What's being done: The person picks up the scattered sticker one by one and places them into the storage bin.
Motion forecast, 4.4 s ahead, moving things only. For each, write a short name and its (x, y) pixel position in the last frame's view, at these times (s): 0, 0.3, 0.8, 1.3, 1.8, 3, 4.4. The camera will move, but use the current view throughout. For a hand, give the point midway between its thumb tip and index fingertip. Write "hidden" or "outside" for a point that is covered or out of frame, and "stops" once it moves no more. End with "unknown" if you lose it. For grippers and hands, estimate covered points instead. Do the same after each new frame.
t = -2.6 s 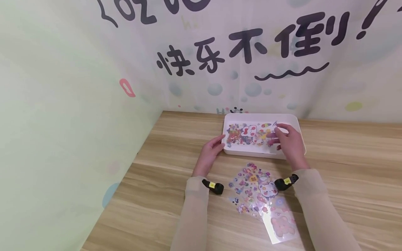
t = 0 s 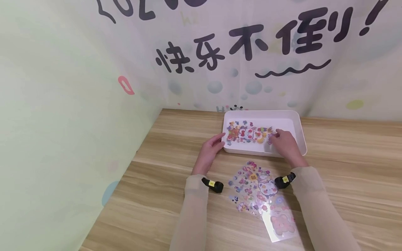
right hand: (273, 133) (272, 134) (272, 134) (273, 131) (270, 129) (270, 137) (267, 165)

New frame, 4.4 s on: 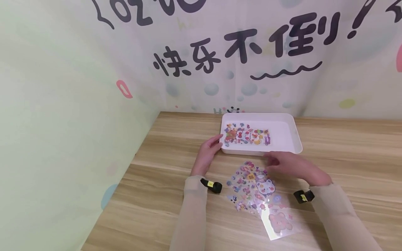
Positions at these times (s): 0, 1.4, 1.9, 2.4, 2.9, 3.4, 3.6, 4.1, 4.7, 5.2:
clear sticker sheet with large brown and white bears: (272, 204) (268, 205) (266, 205) (268, 204) (268, 201) (267, 197) (266, 194) (263, 187) (259, 180) (258, 172)
right hand: (264, 165) (263, 174) (264, 174) (265, 171) (267, 167) (268, 165) (269, 164) (270, 158) (273, 152) (276, 147)

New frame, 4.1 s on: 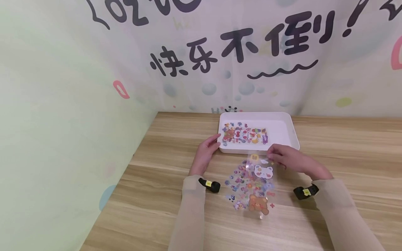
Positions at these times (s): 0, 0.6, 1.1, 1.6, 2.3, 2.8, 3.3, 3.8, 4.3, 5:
clear sticker sheet with large brown and white bears: (261, 186) (257, 179) (256, 171) (256, 162) (256, 152) (254, 145) (251, 136) (252, 130) (250, 128) (248, 125)
right hand: (267, 157) (270, 151) (273, 146) (276, 141) (280, 136) (280, 135) (281, 134) (280, 133) (278, 131) (275, 127)

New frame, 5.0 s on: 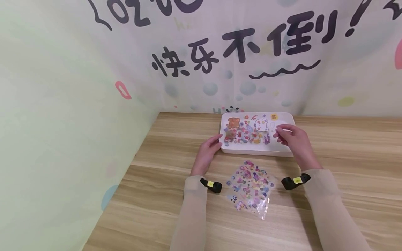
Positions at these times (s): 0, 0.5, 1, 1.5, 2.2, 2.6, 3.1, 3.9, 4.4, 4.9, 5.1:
clear sticker sheet with large brown and white bears: (250, 125) (249, 125) (249, 127) (248, 128) (248, 131) (247, 132) stops
right hand: (277, 128) (275, 127) (274, 127) (272, 129) (268, 131) (268, 132) (267, 135) stops

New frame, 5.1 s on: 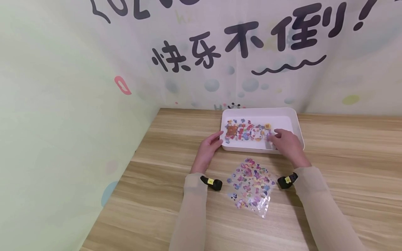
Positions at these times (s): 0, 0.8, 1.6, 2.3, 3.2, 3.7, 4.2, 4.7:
right hand: (271, 133) (271, 134) (270, 133) (270, 129) (253, 156) (250, 166) (248, 171) (248, 169)

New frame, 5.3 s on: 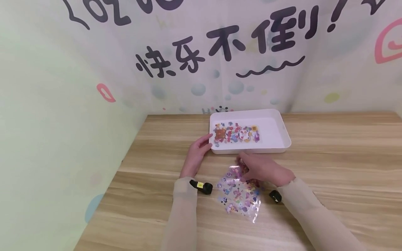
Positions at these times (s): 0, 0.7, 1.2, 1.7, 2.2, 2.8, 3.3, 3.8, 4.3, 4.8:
clear sticker sheet with small blue, pink and purple stickers: (239, 187) (239, 184) (239, 182) (239, 182) (240, 183) (239, 181) (239, 180) (240, 178) (240, 177) (241, 172)
right hand: (237, 170) (240, 160) (242, 159) (242, 162) (244, 162) (244, 157) (245, 153) (246, 152) (247, 150) (253, 144)

